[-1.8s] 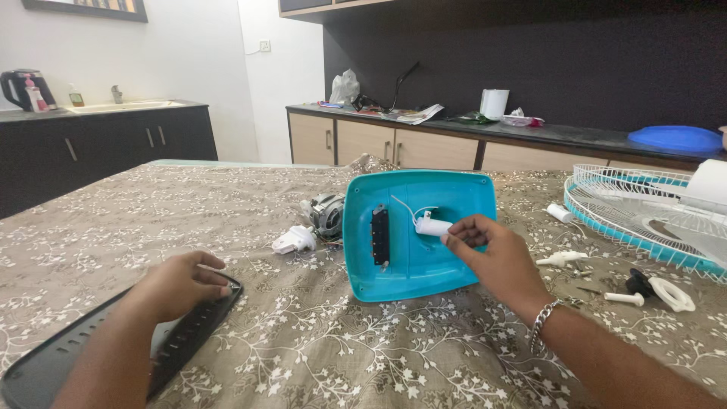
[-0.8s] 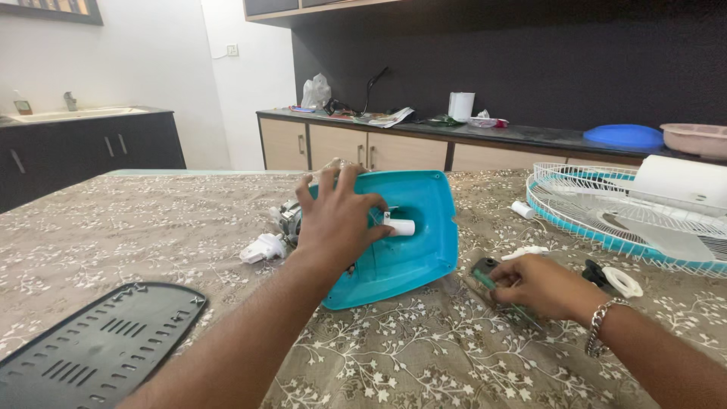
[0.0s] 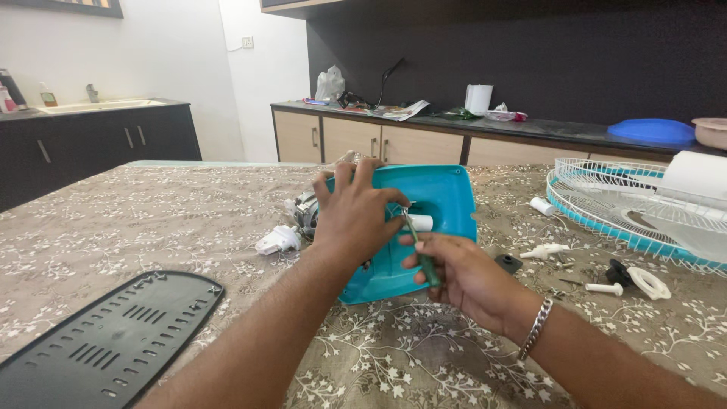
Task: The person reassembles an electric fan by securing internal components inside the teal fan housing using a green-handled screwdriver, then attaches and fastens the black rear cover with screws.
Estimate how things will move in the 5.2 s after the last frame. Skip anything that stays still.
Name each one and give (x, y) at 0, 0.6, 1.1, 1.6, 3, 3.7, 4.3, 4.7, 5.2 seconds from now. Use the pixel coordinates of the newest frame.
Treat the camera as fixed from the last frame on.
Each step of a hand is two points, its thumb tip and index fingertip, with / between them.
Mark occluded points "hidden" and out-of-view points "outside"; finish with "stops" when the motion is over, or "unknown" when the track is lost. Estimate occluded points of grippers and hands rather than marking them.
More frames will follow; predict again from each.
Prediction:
green-handled screwdriver: (424, 257) (435, 234) (436, 229) (445, 221) (420, 215) (433, 221) (439, 218) (429, 215) (418, 216)
right hand: (423, 245)/(405, 245) (432, 221)/(411, 228) (433, 215)/(410, 223) (439, 202)/(425, 214) (435, 234)/(427, 212) (431, 236)/(428, 212) (435, 232)/(438, 203) (434, 228)/(429, 200) (429, 248)/(421, 219)

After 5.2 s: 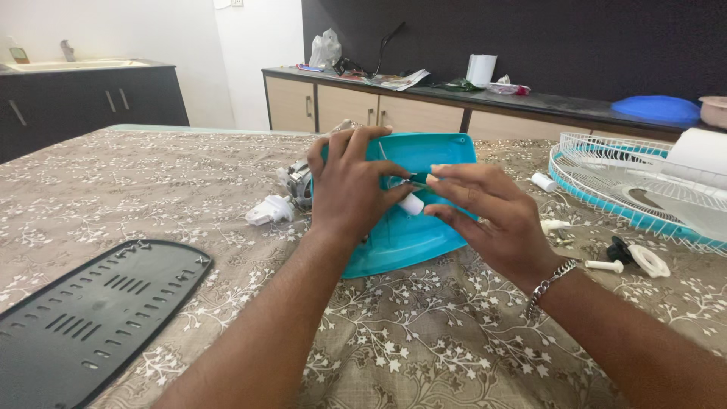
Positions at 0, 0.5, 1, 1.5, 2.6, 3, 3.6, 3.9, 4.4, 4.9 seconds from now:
green-handled screwdriver: (424, 184) (423, 182) (423, 186) (434, 182) (423, 186) (428, 205) (445, 189) (438, 192) (440, 218) (474, 244)
white cylindrical capacitor with wires: (410, 203) (411, 200) (414, 197) (418, 190) (419, 189) (419, 187) (414, 184) (414, 183) (409, 201) (420, 202)
left hand: (410, 194)/(401, 180) (410, 197)/(396, 179) (401, 195)/(400, 180) (407, 196)/(394, 180) (401, 192)/(401, 181) (401, 190)/(401, 178) (403, 188)/(398, 179) (400, 188)/(395, 179) (414, 192)/(396, 185) (449, 233)/(444, 221)
right hand: (433, 220)/(428, 187) (440, 206)/(433, 182) (436, 206)/(432, 191) (439, 198)/(436, 170) (424, 209)/(412, 189) (420, 216)/(414, 194) (442, 187)/(431, 193) (430, 193)/(423, 203) (422, 208)/(410, 210) (468, 219)/(453, 224)

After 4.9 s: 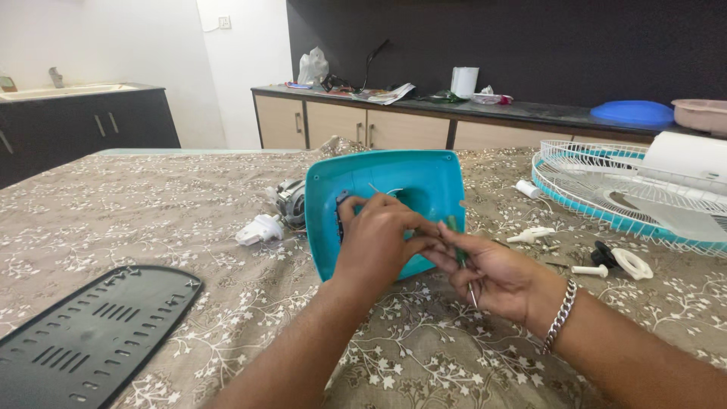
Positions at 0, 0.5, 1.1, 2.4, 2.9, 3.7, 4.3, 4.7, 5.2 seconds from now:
green-handled screwdriver: (460, 254) (511, 227) (531, 252) (458, 275) (465, 270) (470, 299) stops
left hand: (435, 246)/(429, 234) (458, 242)/(430, 224) (317, 172)/(305, 173) (188, 285)/(198, 274) (186, 284)/(187, 276) (408, 238)/(409, 228) (423, 251)/(421, 219) (410, 219)/(394, 157) (399, 227)/(386, 198)
right hand: (454, 230)/(439, 235) (488, 236)/(480, 231) (532, 265)/(527, 255) (442, 282)/(435, 265) (445, 273)/(443, 245) (451, 246)/(430, 249) (444, 261)/(439, 263) (447, 262)/(439, 264) (420, 255)/(422, 224)

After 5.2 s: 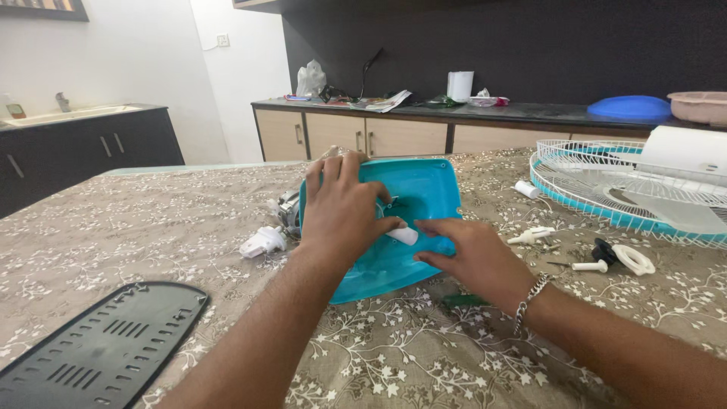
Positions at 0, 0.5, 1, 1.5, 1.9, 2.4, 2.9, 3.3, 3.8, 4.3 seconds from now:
white cylindrical capacitor with wires: (401, 234) (412, 221) (405, 222) (399, 219) stops
right hand: (419, 258)/(420, 227) (423, 242)/(412, 212) (413, 234)/(410, 209) (407, 212)/(398, 210) (403, 210)/(398, 212) (401, 209)/(395, 210) (398, 209)/(393, 211) (398, 211)/(400, 205) (392, 211)/(401, 206) (390, 212)/(405, 211)

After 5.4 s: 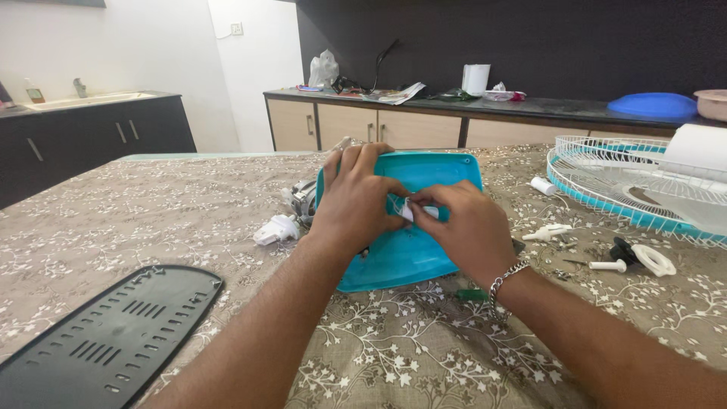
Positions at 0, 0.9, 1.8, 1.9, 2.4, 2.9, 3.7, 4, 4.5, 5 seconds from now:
green-handled screwdriver: (475, 295) (475, 295) (475, 295) (475, 295) (475, 295) (475, 295) (475, 295) (475, 295) (489, 292) (449, 180)
right hand: (409, 211)/(415, 202) (406, 211)/(415, 203) (407, 213)/(416, 203) (409, 210)/(414, 204) (410, 211)/(417, 203) (404, 212)/(422, 207) (403, 204)/(421, 203) (436, 207)/(445, 210) (493, 306)/(476, 293) (438, 190)/(453, 174)

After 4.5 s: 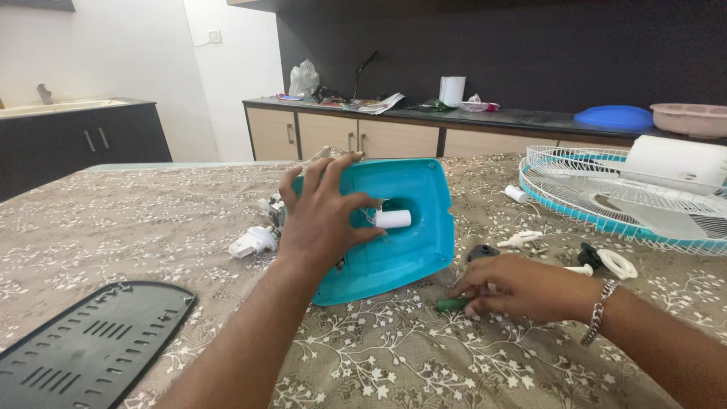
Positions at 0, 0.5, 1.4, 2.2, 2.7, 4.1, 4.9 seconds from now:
green-handled screwdriver: (459, 303) (411, 197) (393, 212) (387, 218) (353, 221) (361, 218) hidden
right hand: (468, 315)/(452, 301) (411, 201)/(426, 185) (402, 209)/(409, 195) (395, 215)/(404, 198) (394, 217)/(383, 193) (384, 225)/(370, 207) (388, 231)/(370, 204)

